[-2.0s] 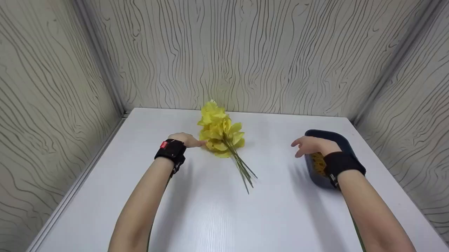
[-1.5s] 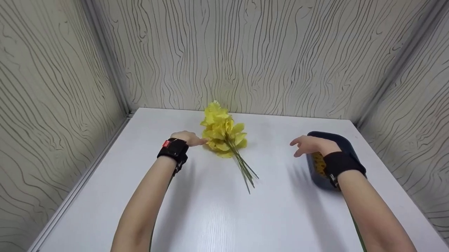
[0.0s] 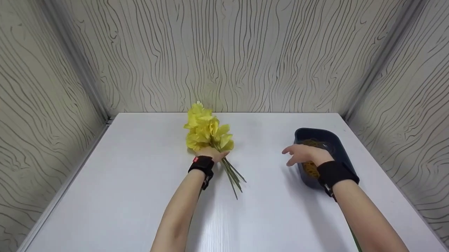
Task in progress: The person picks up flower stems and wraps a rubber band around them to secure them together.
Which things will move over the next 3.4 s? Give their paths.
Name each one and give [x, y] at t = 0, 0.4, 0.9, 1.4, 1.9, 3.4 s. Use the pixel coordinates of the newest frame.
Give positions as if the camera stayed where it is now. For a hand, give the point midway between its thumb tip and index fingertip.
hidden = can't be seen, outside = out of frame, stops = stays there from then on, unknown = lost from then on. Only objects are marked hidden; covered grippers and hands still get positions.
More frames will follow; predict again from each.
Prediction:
bunch of yellow flowers: [209, 137] [209, 137] [209, 135] [206, 137] [207, 123] hidden
right hand: [289, 165] [289, 166] [288, 166] [285, 163] [264, 156] unknown

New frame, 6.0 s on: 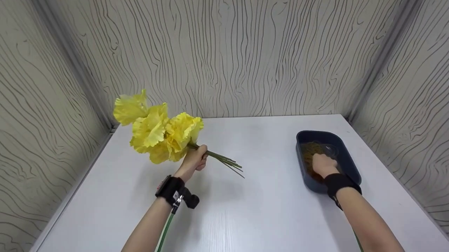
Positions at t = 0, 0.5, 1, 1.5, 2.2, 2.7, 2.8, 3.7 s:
bunch of yellow flowers: hidden [178, 135] [175, 134] [174, 133] [185, 130] [195, 130] [198, 131] [214, 146]
yellow rubber band: hidden hidden [282, 144] [253, 151] [251, 151] [244, 148] [241, 149] [241, 137]

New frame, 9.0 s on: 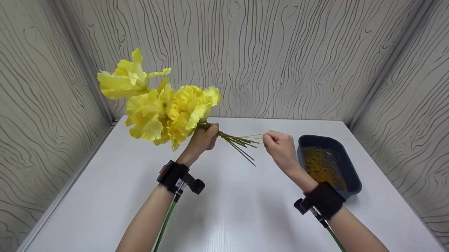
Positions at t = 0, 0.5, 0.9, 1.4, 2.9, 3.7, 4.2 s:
bunch of yellow flowers: [178, 114] [179, 115] [181, 116] [209, 119] [210, 124] [236, 130] [247, 147]
yellow rubber band: [243, 137] [245, 140] [246, 143] [249, 149] [233, 156] hidden hidden
left hand: [220, 139] [221, 139] [224, 141] [240, 156] [235, 160] [242, 164] [218, 173]
right hand: [271, 146] [272, 153] [270, 154] [257, 146] [244, 160] [244, 175] [252, 185]

